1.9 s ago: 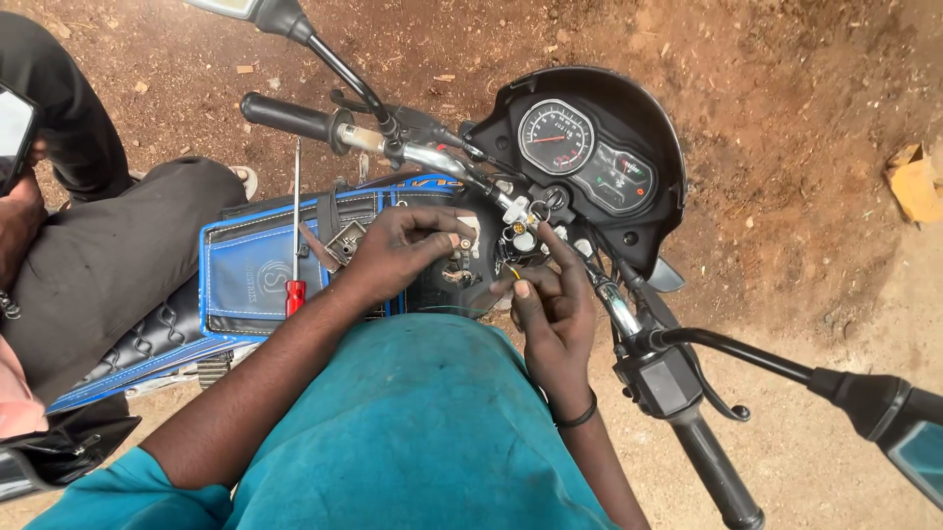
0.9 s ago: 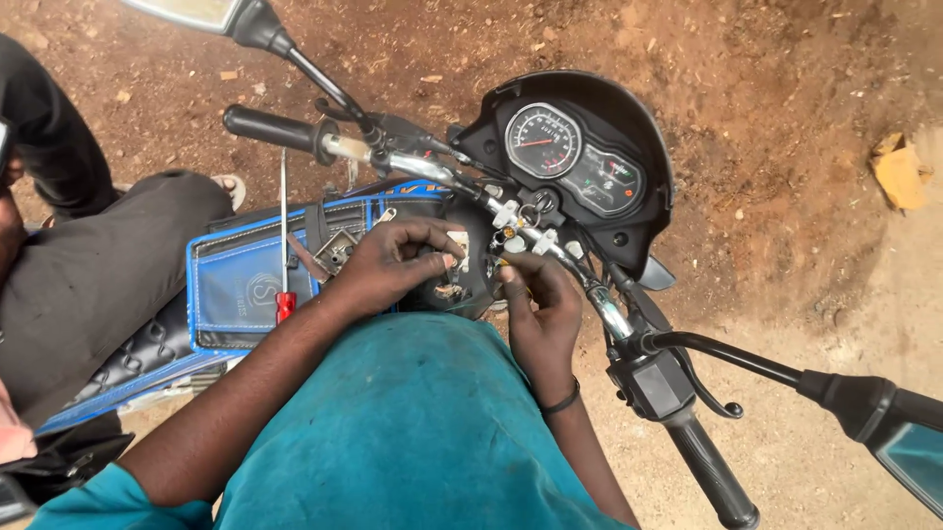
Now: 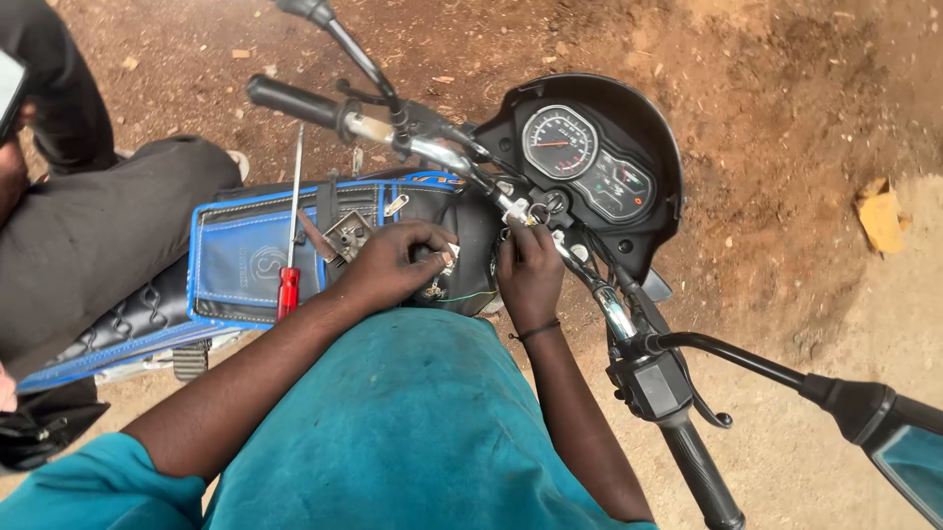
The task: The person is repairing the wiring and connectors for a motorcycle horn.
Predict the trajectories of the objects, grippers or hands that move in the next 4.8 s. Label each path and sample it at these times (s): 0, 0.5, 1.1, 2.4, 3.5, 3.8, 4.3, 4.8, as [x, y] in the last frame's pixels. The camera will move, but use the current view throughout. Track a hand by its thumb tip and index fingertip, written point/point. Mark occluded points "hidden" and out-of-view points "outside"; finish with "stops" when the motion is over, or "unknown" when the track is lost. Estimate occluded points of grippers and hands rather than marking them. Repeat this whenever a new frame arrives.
green and yellow jumper wire: [479, 293] [474, 298] [471, 273] [510, 321] [476, 283] [473, 278] stops
black switch assembly with white connector: [442, 274] [434, 271] [454, 263] [433, 257] [454, 270] stops
left hand: [441, 260]/[444, 253] [438, 257]/[440, 252] [453, 268]/[451, 244] [430, 278]/[432, 243] [454, 279]/[448, 262] stops
right hand: [509, 238]/[509, 218] [503, 239]/[508, 223] [477, 257]/[516, 207] [507, 317]/[490, 302] [481, 292]/[481, 296] [477, 284]/[480, 289] [475, 284]/[482, 289] [472, 280]/[477, 281]

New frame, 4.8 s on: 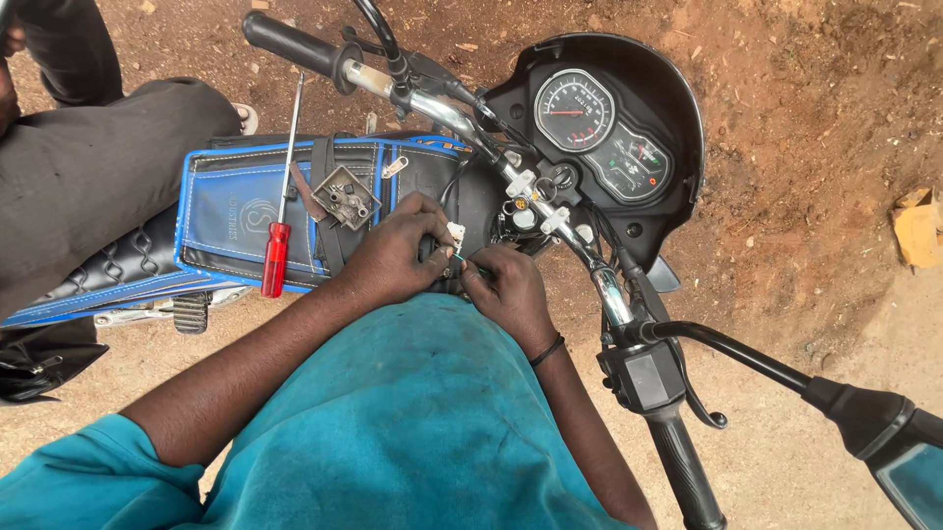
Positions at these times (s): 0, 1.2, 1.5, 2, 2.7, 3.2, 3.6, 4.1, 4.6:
green and yellow jumper wire: [464, 262] [483, 278] [485, 274] [496, 294] [496, 288] [496, 281] [495, 283] [511, 289] [511, 288]
right hand: [466, 267]/[471, 269] [531, 290]/[521, 296] [514, 267]/[501, 274] [555, 262]/[554, 254] [554, 227]/[558, 249] [554, 221]/[550, 241] [557, 225]/[559, 233] [590, 265]/[582, 255] [588, 258]/[585, 250]

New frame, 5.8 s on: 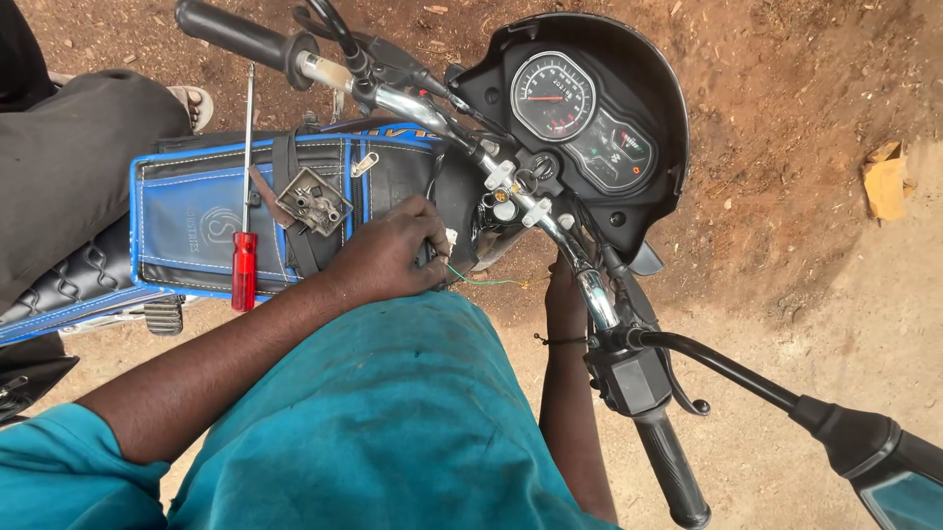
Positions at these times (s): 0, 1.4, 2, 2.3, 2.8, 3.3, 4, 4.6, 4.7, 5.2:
green and yellow jumper wire: [504, 283] [491, 288] [482, 280] [480, 272] [474, 281] [476, 276] [467, 282] [478, 270] stops
black switch assembly with white connector: [446, 246] [440, 246] [469, 264] [475, 260] [471, 268] [484, 277] [487, 280] [491, 265] stops
left hand: [446, 275]/[438, 251] [437, 268]/[432, 251] [469, 285]/[461, 270] [469, 287]/[462, 270] [468, 283]/[466, 266] [475, 285]/[477, 271] [481, 287]/[483, 276] [485, 272]/[488, 261] stops
right hand: [566, 245]/[570, 229] [556, 250]/[548, 252] [547, 244]/[539, 239] [528, 249]/[520, 246] [526, 252]/[534, 244] [527, 260]/[532, 255] [537, 258]/[538, 248] [524, 255]/[532, 246] [522, 257]/[530, 251] [541, 254]/[553, 247]

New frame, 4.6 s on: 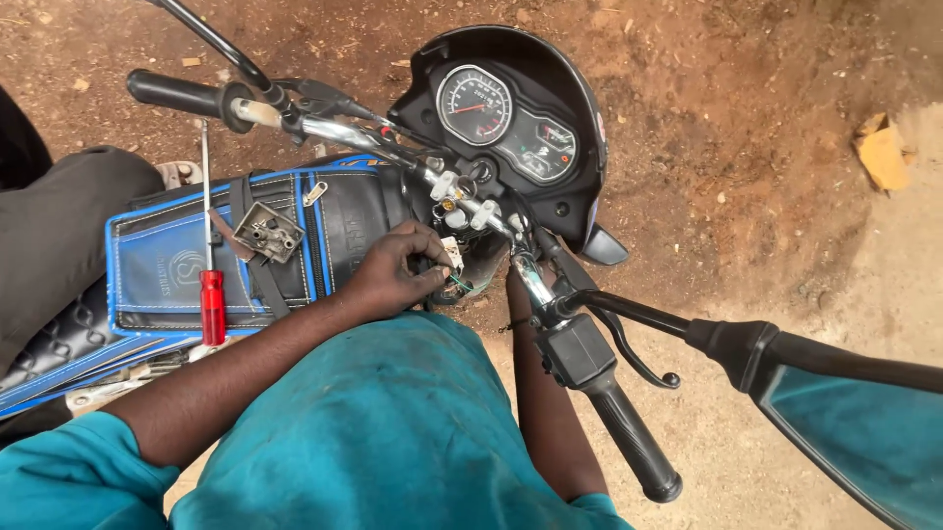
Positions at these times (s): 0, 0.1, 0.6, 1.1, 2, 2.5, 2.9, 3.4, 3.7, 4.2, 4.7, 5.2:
green and yellow jumper wire: [466, 286] [469, 289] [471, 289] [460, 278] [466, 276] [464, 276] [462, 277] [464, 277] [464, 277] [469, 320] [463, 275] [460, 278]
black switch assembly with white connector: [451, 269] [456, 272] [458, 268] [445, 257] [435, 248] [434, 251] [434, 251] [436, 254] [436, 255] [436, 253] [438, 249] [445, 247]
left hand: [446, 277]/[447, 267] [448, 276]/[447, 266] [450, 273]/[450, 263] [435, 267]/[435, 257] [430, 259]/[428, 248] [429, 263]/[430, 253] [429, 264]/[431, 254] [431, 266]/[431, 260] [432, 272]/[431, 261] [433, 267]/[430, 259] [443, 262]/[434, 256] [446, 262]/[441, 254]
right hand: [520, 269]/[527, 259] [520, 272]/[526, 264] [536, 265]/[546, 257] [521, 269]/[522, 257] [434, 276]/[438, 272] [432, 277]/[436, 279] [428, 281]/[433, 281] [430, 281]/[433, 284] [432, 281]/[436, 285] [508, 269]/[480, 276] [520, 261]/[506, 249] [530, 263]/[519, 245]

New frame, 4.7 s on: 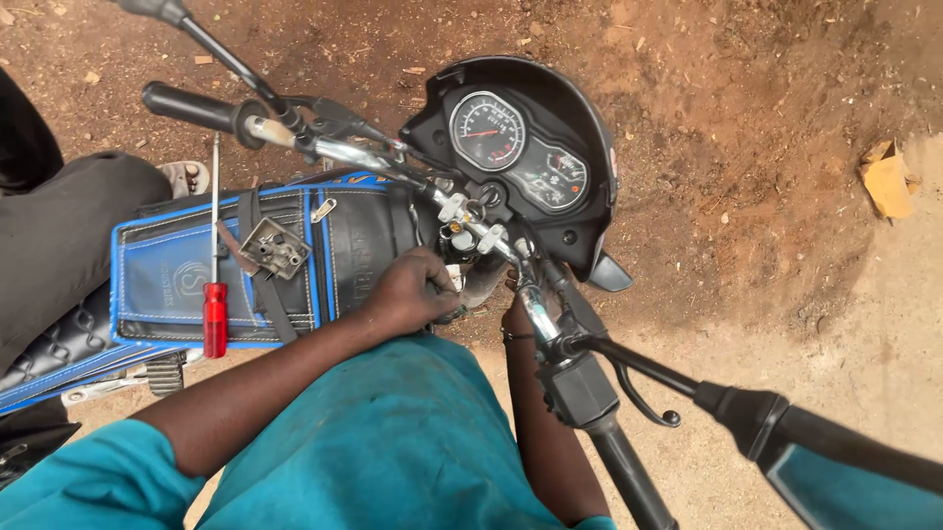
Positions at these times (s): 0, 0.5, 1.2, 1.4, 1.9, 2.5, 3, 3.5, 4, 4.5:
green and yellow jumper wire: [471, 305] [468, 307] [475, 302] [479, 300] [487, 293] [485, 294] [470, 296] [445, 321] [470, 297] [460, 279]
black switch assembly with white connector: [451, 289] [458, 287] [463, 289] [465, 282] [466, 285] [461, 283] [452, 281] [436, 282] [440, 256] [435, 252]
left hand: [455, 302]/[447, 296] [458, 302]/[453, 294] [461, 296]/[456, 290] [460, 291]/[458, 284] [460, 286]/[457, 281] [457, 287]/[454, 282] [447, 284]/[444, 279] [428, 287]/[428, 277] [430, 256]/[434, 249] [430, 257]/[430, 251]
right hand: [527, 287]/[513, 274] [536, 288]/[526, 270] [518, 306]/[521, 289] [519, 304]/[520, 289] [545, 272]/[538, 272] [553, 275]/[541, 270] [535, 273]/[519, 274] [499, 306]/[491, 300] [458, 294]/[469, 297] [443, 280]/[451, 278]

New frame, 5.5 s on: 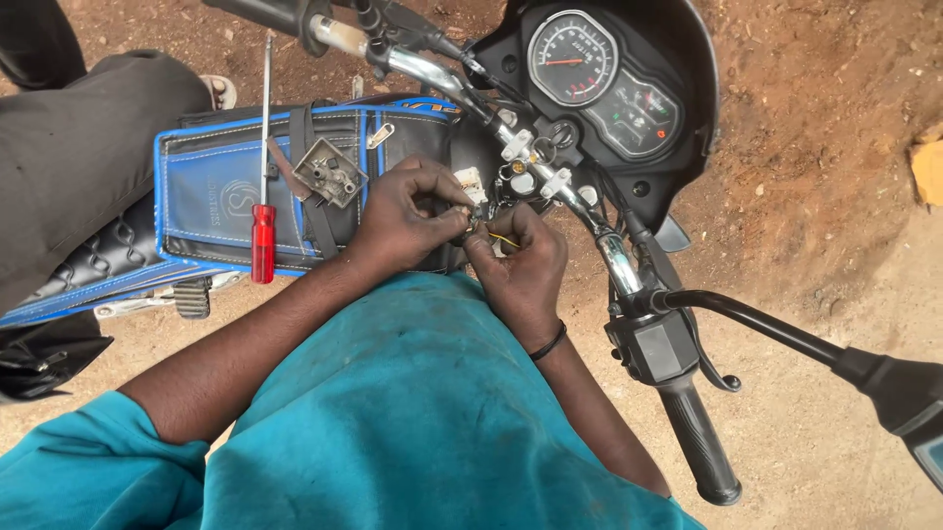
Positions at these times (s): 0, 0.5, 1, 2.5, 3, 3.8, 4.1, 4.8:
green and yellow jumper wire: [497, 237] [499, 236] [497, 237] [471, 196] [472, 197] [464, 177] [471, 187] [464, 190]
black switch assembly with white connector: [471, 199] [472, 199] [471, 199] [446, 221] [451, 240] [465, 231] stops
left hand: [461, 217]/[464, 205] [461, 221]/[465, 207] [460, 221]/[465, 208] [428, 186]/[432, 175] [437, 204]/[437, 191] [440, 190]/[456, 196] stops
right hand: [479, 231]/[491, 240] [478, 231]/[492, 240] [479, 230]/[489, 239] [446, 198]/[449, 181] [453, 200]/[457, 190] [472, 178]/[469, 181] [464, 197]/[463, 180] [462, 199]/[461, 186]

